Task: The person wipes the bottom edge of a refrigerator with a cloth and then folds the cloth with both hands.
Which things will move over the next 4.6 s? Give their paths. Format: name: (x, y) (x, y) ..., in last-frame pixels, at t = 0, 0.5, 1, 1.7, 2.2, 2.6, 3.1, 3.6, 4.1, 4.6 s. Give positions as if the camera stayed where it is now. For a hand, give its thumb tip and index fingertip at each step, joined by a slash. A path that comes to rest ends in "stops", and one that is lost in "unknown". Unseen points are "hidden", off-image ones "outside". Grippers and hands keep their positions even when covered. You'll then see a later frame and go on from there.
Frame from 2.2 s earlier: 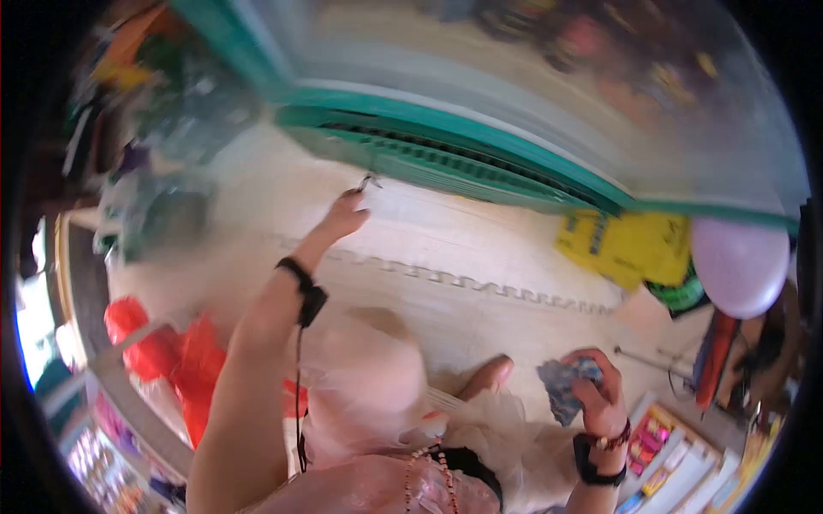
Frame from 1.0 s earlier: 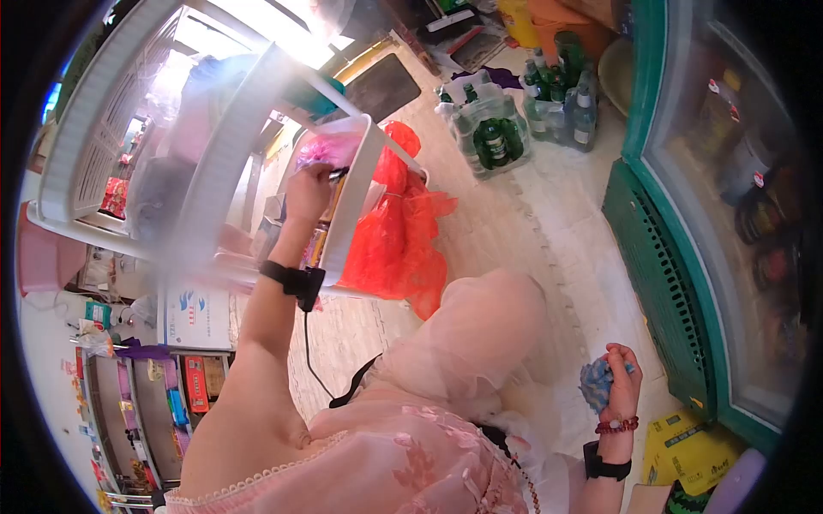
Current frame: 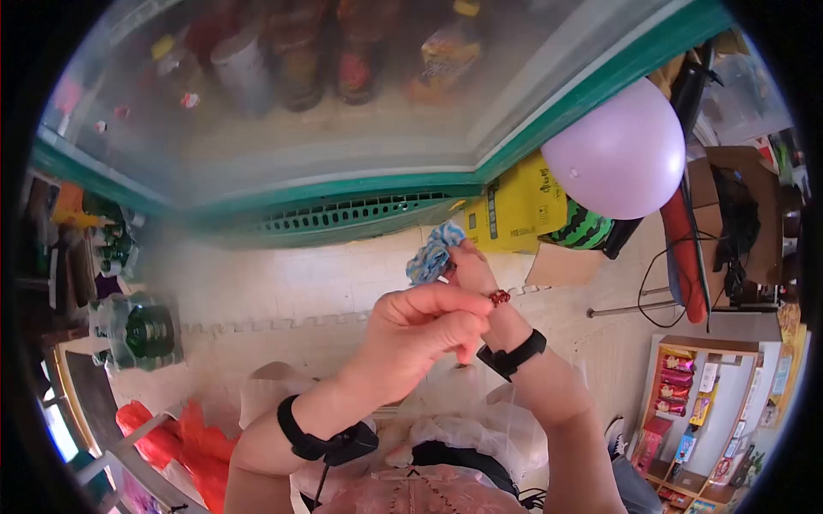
blue striped cloth: (432, 254) (423, 262) (456, 222) (449, 240) (468, 220) (448, 208) (434, 214) (409, 235) (303, 235) (429, 232)
left hand: (475, 333)/(482, 324) (472, 313)/(480, 299) (469, 323)/(476, 311) (461, 291)/(466, 279) (459, 302)/(471, 277) (419, 308)/(425, 295) (410, 318)/(418, 307) (418, 319)/(426, 311) (489, 388)/(503, 341) (482, 415)/(494, 413)
right hand: (449, 247)/(441, 235) (439, 264)/(427, 248) (474, 217)/(465, 211) (467, 220)/(457, 226) (486, 217)/(479, 220) (467, 197)/(472, 201) (444, 211)/(449, 209) (413, 221)/(414, 225) (271, 212)/(271, 215) (426, 215)/(421, 212)

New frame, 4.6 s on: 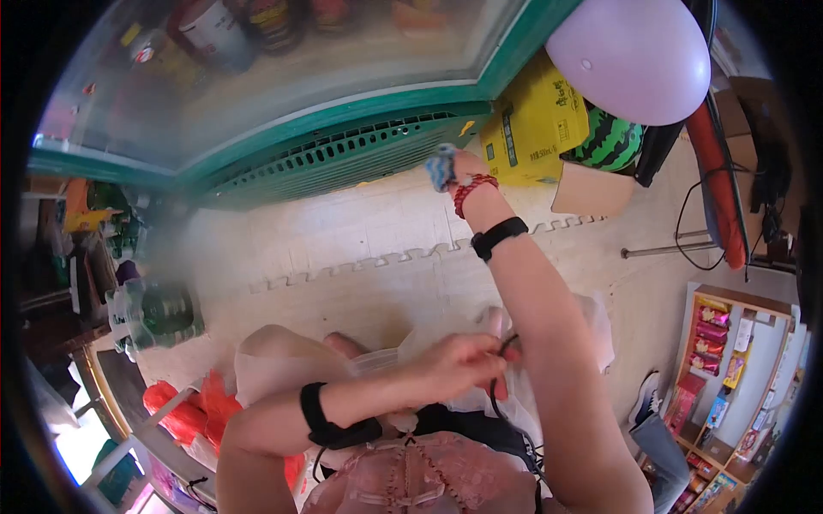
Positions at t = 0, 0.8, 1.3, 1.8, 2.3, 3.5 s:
blue striped cloth: (441, 168) (457, 161) (452, 158) (449, 154) stops
left hand: (503, 370)/(517, 368) (459, 286)/(468, 275) (446, 284)/(455, 272) (442, 287)/(448, 274) unknown
right hand: (436, 150)/(430, 148) (466, 142)/(469, 143) (457, 151)/(454, 140) (464, 143)/(459, 136) stops

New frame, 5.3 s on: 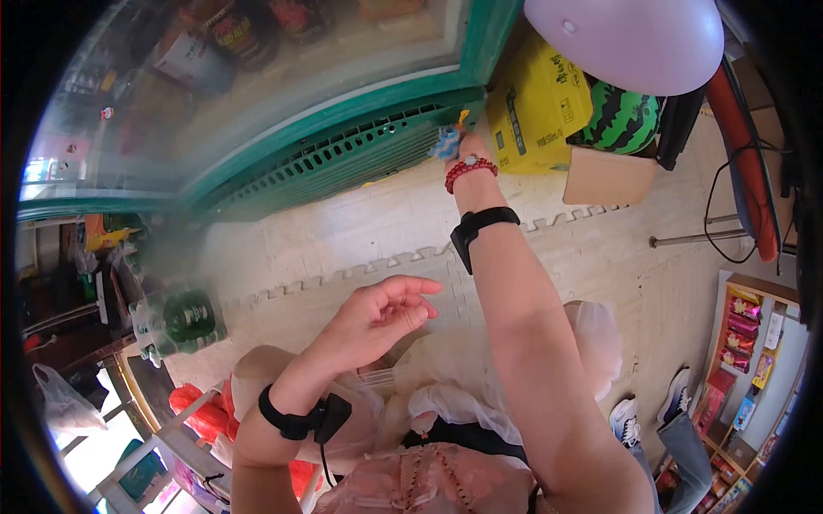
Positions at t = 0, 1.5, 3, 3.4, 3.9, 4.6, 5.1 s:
blue striped cloth: (446, 143) (452, 135) (448, 135) (450, 134) (455, 129) (455, 135) (462, 136)
right hand: (458, 137)/(455, 126) (459, 135)/(456, 131) (467, 135)/(460, 131) (473, 131)/(467, 127) (455, 128)/(477, 124) (466, 131)/(475, 131) (477, 131)/(481, 132)

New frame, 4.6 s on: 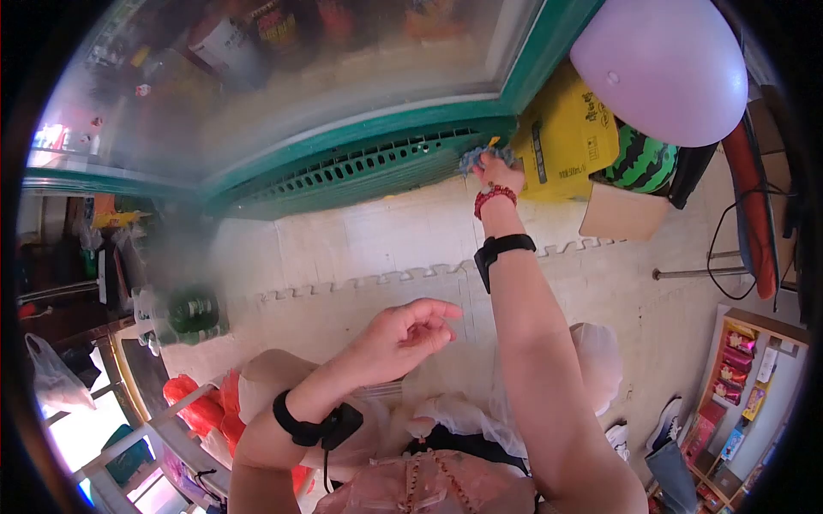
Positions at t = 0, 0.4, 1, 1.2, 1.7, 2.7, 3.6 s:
blue striped cloth: (480, 158) (485, 159) (480, 161) (481, 163) (482, 165) (486, 174) (486, 174)
left hand: (446, 335)/(458, 315) (452, 337)/(463, 317) (454, 339)/(465, 319) (462, 336)/(471, 314) (468, 335)/(479, 314) (458, 341)/(469, 321) (460, 342)/(472, 320)

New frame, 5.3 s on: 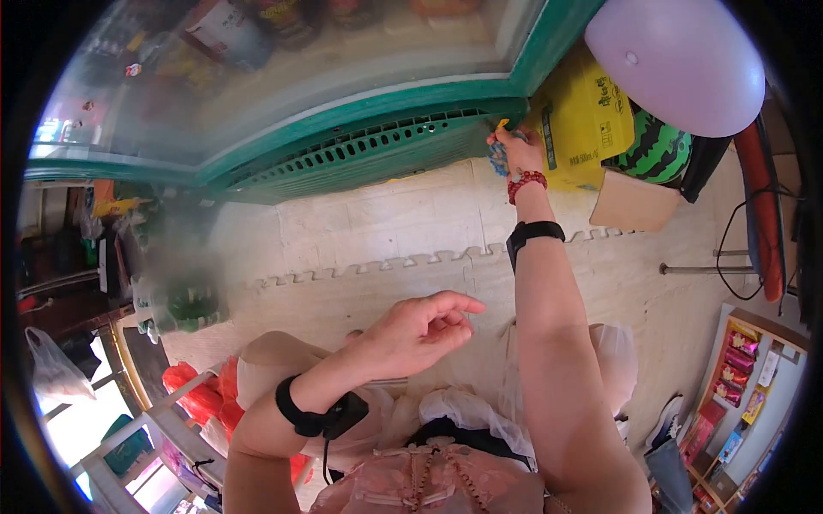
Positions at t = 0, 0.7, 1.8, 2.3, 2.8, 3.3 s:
blue striped cloth: (499, 153) (490, 176) (490, 172) (452, 168) (444, 166) (427, 184)
left hand: (467, 334)/(479, 311) (459, 310)/(471, 288) (464, 189)/(463, 174) (438, 187)/(440, 175) (405, 185)/(406, 172) (376, 178)/(377, 162)
right hand: (498, 130)/(508, 125) (485, 155)/(483, 152) (528, 179)/(527, 163) (468, 160)/(467, 165) (471, 137)/(455, 126) (436, 139)/(430, 144)

